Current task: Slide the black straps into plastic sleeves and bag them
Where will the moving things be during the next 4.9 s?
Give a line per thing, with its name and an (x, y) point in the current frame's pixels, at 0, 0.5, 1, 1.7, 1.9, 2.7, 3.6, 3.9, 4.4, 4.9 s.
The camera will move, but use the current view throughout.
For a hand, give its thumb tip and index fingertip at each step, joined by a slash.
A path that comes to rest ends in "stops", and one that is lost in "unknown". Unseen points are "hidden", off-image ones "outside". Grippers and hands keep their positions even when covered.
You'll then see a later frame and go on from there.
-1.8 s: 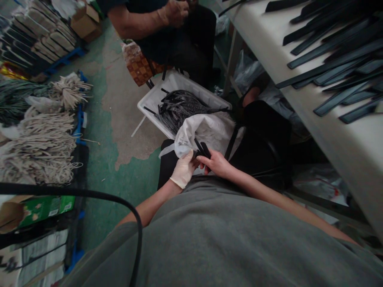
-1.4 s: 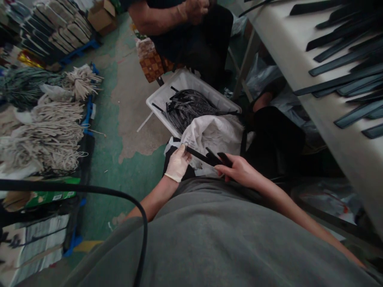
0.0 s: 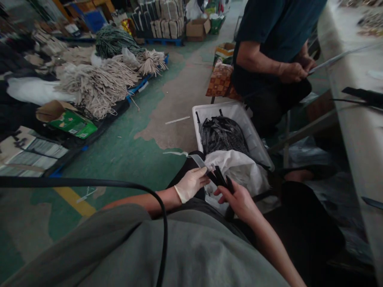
bunch of black straps: (224, 181) (238, 180) (242, 192) (241, 195) (234, 198) (238, 196) (244, 197) (289, 231) (319, 192) (320, 192)
black strap: (212, 176) (218, 168) (220, 180) (224, 188) (222, 192) (225, 190) (221, 188) (218, 204) (227, 221) (225, 220)
clear plastic sleeve: (194, 158) (192, 145) (193, 155) (197, 166) (198, 162) (205, 162) (203, 169) (212, 194) (220, 213) (221, 216)
left hand: (207, 167)/(210, 170) (205, 150)/(206, 152) (203, 158)/(206, 160) (213, 176)/(215, 179) (218, 183)/(221, 188) (222, 178)/(225, 184) (225, 188)/(232, 199) (194, 150)/(198, 151) (233, 195)/(235, 197) (236, 209)/(234, 213)
right hand: (219, 186)/(218, 190) (231, 184)/(229, 187) (233, 194)/(237, 206) (232, 197)/(235, 208) (231, 203)/(234, 214) (231, 200)/(233, 210) (234, 197)/(230, 194) (260, 228)/(253, 228) (301, 187)/(281, 176) (306, 190)/(286, 184)

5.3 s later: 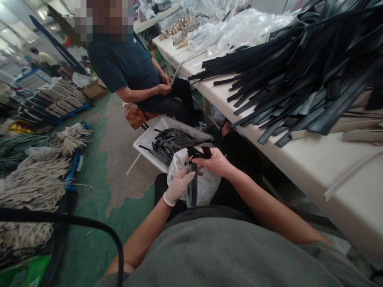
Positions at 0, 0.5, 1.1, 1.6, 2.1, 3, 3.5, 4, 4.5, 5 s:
bunch of black straps: (202, 152) (222, 142) (228, 135) (226, 157) (227, 151) (218, 165) (209, 154) (204, 170) (198, 181) (191, 183)
black strap: (193, 187) (193, 191) (173, 141) hidden hidden hidden hidden hidden hidden hidden
clear plastic sleeve: (192, 195) (187, 209) (171, 142) hidden hidden hidden hidden hidden hidden hidden
clear plastic sleeve: hidden hidden hidden hidden (184, 171) (182, 166) (192, 180) (173, 167) (140, 170) (161, 178)
left hand: (195, 174)/(198, 172) (175, 176)/(181, 181) (160, 140)/(162, 140) (192, 187)/(196, 184) (177, 166)/(180, 166) (149, 160)/(149, 160) (184, 180)/(185, 183) (154, 156)/(161, 155) (148, 175)/(150, 174) (174, 176)/(176, 177)
right hand: (193, 159)/(191, 159) (207, 147)/(205, 145) (220, 138)/(219, 135) (220, 160)/(217, 159) (215, 158)/(211, 159) (208, 178)/(213, 182) (200, 157)/(202, 163) (196, 177)/(198, 178) (193, 188)/(198, 198) (185, 190)/(189, 199)

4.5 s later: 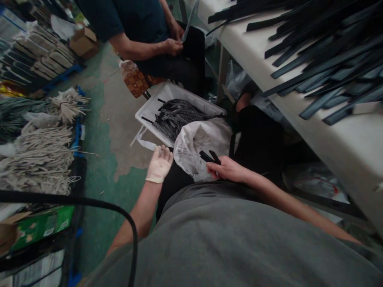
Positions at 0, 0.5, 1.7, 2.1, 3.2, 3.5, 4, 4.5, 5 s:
bunch of black straps: (211, 158) (203, 160) (221, 161) (210, 166) (195, 157) (191, 158) (210, 158) (216, 160) (207, 161)
black strap: hidden (196, 158) (205, 156) (198, 163) (181, 164) (181, 165) (192, 164) (197, 164) (193, 163)
clear plastic sleeve: (145, 142) (169, 152) (172, 153) (172, 154) (145, 164) (156, 166) (159, 161) (162, 160) (176, 160)
left hand: (154, 148)/(157, 147) (183, 151)/(186, 152) (185, 150)/(188, 151) (183, 150)/(188, 151) (161, 159)/(170, 157) (168, 160)/(178, 159) (172, 157)/(181, 155) (176, 154)/(184, 152) (175, 153)/(182, 152)
right hand: (205, 165)/(209, 174) (196, 166)/(200, 175) (212, 166)/(217, 173) (205, 170)/(212, 176) (186, 165)/(195, 170) (187, 165)/(195, 170) (198, 166)/(210, 172) (206, 167)/(218, 175) (203, 167)/(212, 173)

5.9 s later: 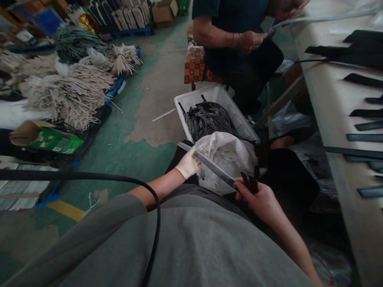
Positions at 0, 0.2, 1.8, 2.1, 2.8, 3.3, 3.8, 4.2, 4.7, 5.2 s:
bunch of black straps: (250, 183) (275, 194) (348, 149) (319, 174) (287, 181) (249, 167) (244, 160) (266, 163) (247, 167) (242, 164)
black strap: (214, 168) (210, 163) (234, 127) (231, 125) hidden hidden hidden hidden hidden hidden
clear plastic sleeve: (209, 164) (208, 160) hidden (228, 123) hidden hidden hidden hidden hidden hidden
clear plastic sleeve: hidden hidden hidden hidden (234, 163) (239, 148) (255, 225) (237, 170) (235, 186) (226, 167)
left hand: (193, 146)/(199, 149) (161, 125)/(167, 123) unknown
right hand: (236, 183)/(234, 184) (254, 193)/(252, 193) (327, 140)/(314, 138) (308, 162)/(294, 159) (278, 173)/(266, 172) (240, 163)/(226, 173) (227, 168)/(229, 172) (250, 160)/(241, 168) (233, 173)/(230, 178) (228, 163)/(227, 167)

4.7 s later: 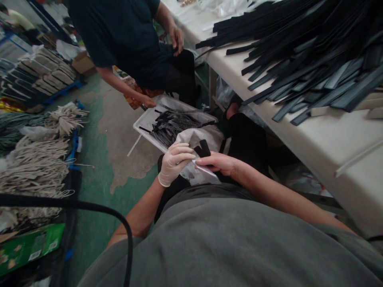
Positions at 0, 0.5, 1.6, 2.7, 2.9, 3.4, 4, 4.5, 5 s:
bunch of black straps: (203, 150) (202, 149) (208, 159) (185, 167) (195, 165) (185, 164) (198, 158) (194, 160) (216, 154)
black strap: hidden hidden hidden (169, 170) (171, 170) (166, 171) (171, 167) (175, 169) (183, 165)
clear plastic sleeve: (205, 170) (193, 159) (103, 132) (149, 167) (145, 168) (138, 170) (137, 171) (148, 168) (150, 167)
left hand: (192, 159)/(194, 158) (202, 163)/(202, 164) (88, 143)/(97, 141) (167, 162)/(170, 164) (166, 162)/(170, 164) (168, 163)/(174, 162) (167, 160)/(173, 159) (174, 160)/(180, 158) (174, 159)/(180, 157)
right hand: (196, 161)/(199, 166) (192, 156)/(195, 158) (203, 165)/(207, 174) (182, 175)/(187, 182) (188, 172)/(194, 178) (184, 167)/(192, 173) (189, 164)/(199, 168) (191, 164)/(201, 168) (201, 160)/(198, 154)

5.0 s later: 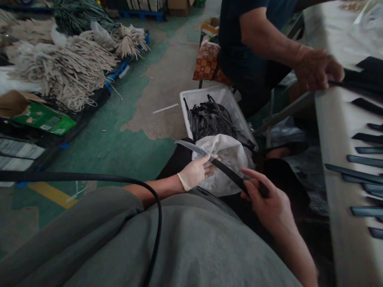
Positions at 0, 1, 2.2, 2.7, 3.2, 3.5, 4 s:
bunch of black straps: (262, 188) hidden (343, 181) outside (360, 221) (335, 217) (286, 191)
black strap: (229, 173) (224, 187) (256, 199) (237, 88) (258, 130) hidden hidden
clear plastic sleeve: (194, 148) (215, 184) (225, 198) (239, 98) (257, 131) hidden hidden
left hand: (210, 155)/(216, 157) (187, 127)/(187, 123) (217, 167)/(214, 174) (220, 69)/(216, 68) (224, 170)/(221, 170) (227, 170)/(224, 171) (225, 155)/(219, 156)

